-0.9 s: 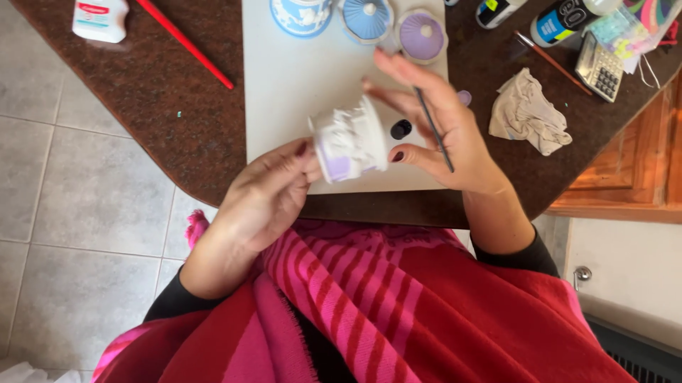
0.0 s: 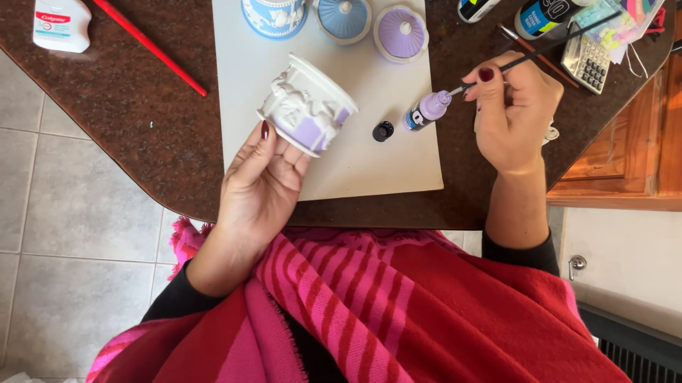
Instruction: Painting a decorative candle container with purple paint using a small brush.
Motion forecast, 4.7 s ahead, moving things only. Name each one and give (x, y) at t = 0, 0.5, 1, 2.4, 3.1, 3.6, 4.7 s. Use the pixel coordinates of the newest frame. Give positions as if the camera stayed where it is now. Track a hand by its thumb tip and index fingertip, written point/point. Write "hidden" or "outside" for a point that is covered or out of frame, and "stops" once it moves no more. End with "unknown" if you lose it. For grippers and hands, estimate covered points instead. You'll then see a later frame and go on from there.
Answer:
white embossed candle container: (307, 105) (301, 111) (326, 140) (326, 142) (319, 135) stops
thin black paintbrush: (533, 54) (558, 86) (431, 246) (418, 251) (403, 250) (402, 250) (411, 242)
left hand: (265, 131)/(283, 105) (267, 153)/(288, 113) (281, 174)/(308, 145) (287, 180)/(314, 145) (284, 180)/(303, 149) (288, 180)/(305, 161) (289, 182)/(306, 157)
right hand: (484, 64)/(473, 84) (548, 90)/(537, 79) (382, 212)/(404, 224) (377, 209)/(387, 223) (369, 208)/(379, 222) (367, 209)/(379, 223) (376, 201)/(389, 214)

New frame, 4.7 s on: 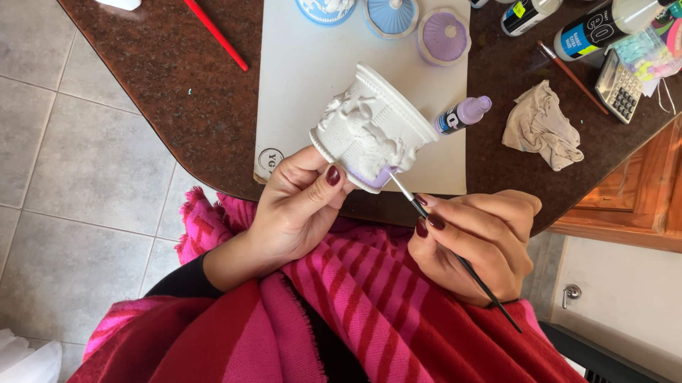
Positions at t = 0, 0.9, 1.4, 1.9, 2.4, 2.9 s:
left hand: (334, 174)/(355, 151) (333, 174)/(355, 152) (332, 171)/(357, 140) stops
right hand: (422, 206)/(436, 221) (422, 217)/(439, 231) (419, 214)/(428, 231) (415, 215)/(423, 233) (426, 215)/(439, 231) (426, 214)/(443, 230)

